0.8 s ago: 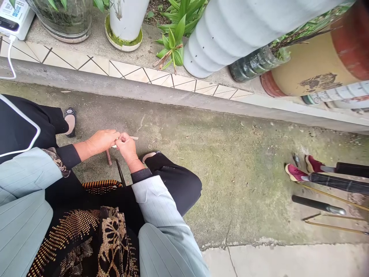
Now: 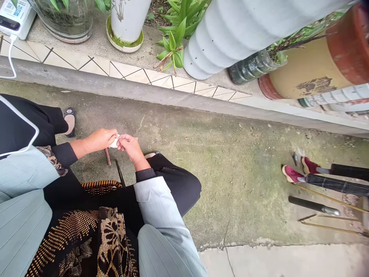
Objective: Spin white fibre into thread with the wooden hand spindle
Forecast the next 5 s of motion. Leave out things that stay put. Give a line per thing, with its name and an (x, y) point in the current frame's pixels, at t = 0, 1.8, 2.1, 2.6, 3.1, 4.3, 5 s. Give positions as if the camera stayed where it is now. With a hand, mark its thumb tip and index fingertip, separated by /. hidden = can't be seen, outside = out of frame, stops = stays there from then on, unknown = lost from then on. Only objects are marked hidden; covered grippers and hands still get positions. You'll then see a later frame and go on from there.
left hand: (114, 136)/(115, 137) (116, 143)/(113, 146) (114, 145)/(113, 148) (112, 151)/(112, 153) (114, 148)/(112, 149) (116, 141)/(110, 143) (112, 136)/(110, 142)
right hand: (119, 141)/(118, 140) (117, 149)/(114, 147) (117, 153)/(114, 154) (115, 154)/(113, 156) (117, 149)/(116, 152) (118, 147)/(118, 147) (117, 137)/(114, 145)

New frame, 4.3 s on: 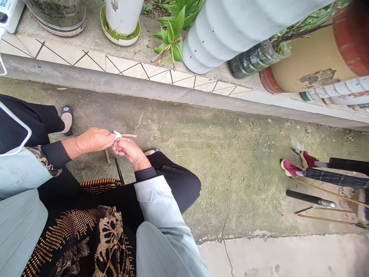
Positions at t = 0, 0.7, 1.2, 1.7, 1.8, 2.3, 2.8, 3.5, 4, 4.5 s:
bent wooden stick: (125, 135) (125, 135) (125, 135) (125, 135) (125, 135) (125, 135) (125, 133) (126, 137) (117, 110) (106, 134)
left hand: (113, 139)/(108, 142) (110, 134)/(108, 140) (110, 140)/(108, 145) (109, 140)/(108, 138) (112, 142)/(112, 139) (118, 141)/(123, 134) (122, 140)/(124, 135) (123, 137)/(124, 137) (121, 114)/(118, 114) (114, 134)/(118, 130)
right hand: (116, 145)/(115, 145) (115, 135)/(112, 143) (112, 147)/(112, 149) (126, 144)/(126, 145) (124, 146)/(124, 148) (125, 143)/(124, 146) (125, 143)/(124, 147) (126, 143)/(126, 147) (126, 143)/(126, 144) unknown

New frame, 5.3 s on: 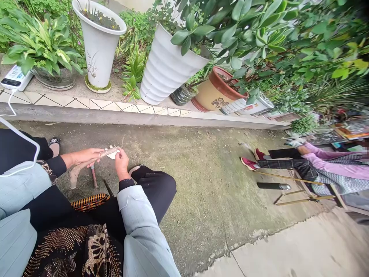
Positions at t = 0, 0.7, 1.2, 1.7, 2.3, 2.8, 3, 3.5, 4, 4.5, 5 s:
bent wooden stick: (91, 160) (88, 161) (87, 161) (86, 166) (83, 164) (84, 164) (83, 165) (84, 165) (85, 165) (86, 165) (88, 163)
left hand: (102, 156)/(106, 151) (100, 156)/(105, 151) (99, 157)/(105, 152) (102, 155)/(106, 147) (104, 153)/(109, 147) (105, 155)/(111, 149) (104, 155)/(110, 149) (104, 156)/(112, 150) (106, 155)/(111, 149) (106, 146)/(109, 146) (105, 144)/(106, 149)

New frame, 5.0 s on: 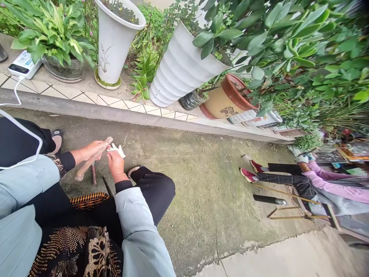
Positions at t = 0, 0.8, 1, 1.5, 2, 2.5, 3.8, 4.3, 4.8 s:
bent wooden stick: (91, 160) (111, 139) (129, 141) (135, 138) (135, 140) (137, 143) (139, 148) (148, 143) (140, 147)
white work glove: (118, 151) (118, 151) (118, 151) (118, 151) (118, 151) (118, 151) (118, 151) (120, 148) (123, 144)
left hand: (109, 142)/(110, 147) (112, 133)/(113, 137) (114, 135)/(120, 130) (122, 137)/(123, 140) (117, 138)/(118, 140) (115, 139)/(116, 141) unknown

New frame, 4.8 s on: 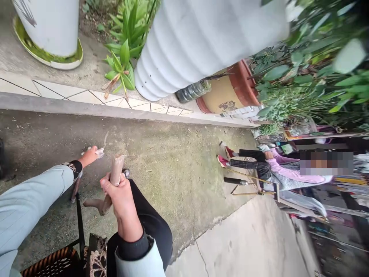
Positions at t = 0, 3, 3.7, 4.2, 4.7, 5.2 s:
bent wooden stick: (112, 185) (15, 201) (59, 186) (74, 171) (70, 173) (70, 176)
white work glove: (98, 152) outside outside outside outside outside
left hand: (100, 156)/(99, 154) (50, 167)/(67, 163) (24, 190)/(38, 191) (31, 206)/(43, 201) (25, 207)/(39, 202) (25, 207)/(36, 201)
right hand: (99, 180)/(105, 182) outside/(0, 196) (36, 192)/(48, 164) (53, 178)/(66, 163) (57, 184)/(59, 165) (49, 185)/(60, 174)

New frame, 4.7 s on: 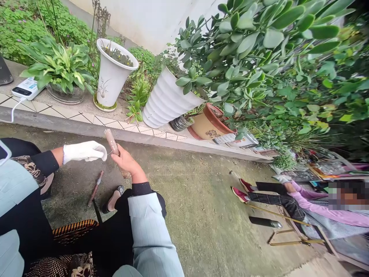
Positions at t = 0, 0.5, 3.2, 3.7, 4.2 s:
bent wooden stick: (116, 152) (117, 153) (99, 182) (124, 155) (100, 180)
thin metal wire: (109, 155) (108, 155) (102, 169) (114, 160) (103, 172)
left hand: (105, 156)/(105, 161) (104, 157)/(103, 160) (103, 158)/(103, 161) (104, 167)/(99, 170) (103, 165)/(100, 167)
right hand: (112, 155)/(111, 149) (110, 154)/(112, 153) (103, 187)/(105, 188) (121, 157)/(120, 157) (104, 184)/(105, 185)

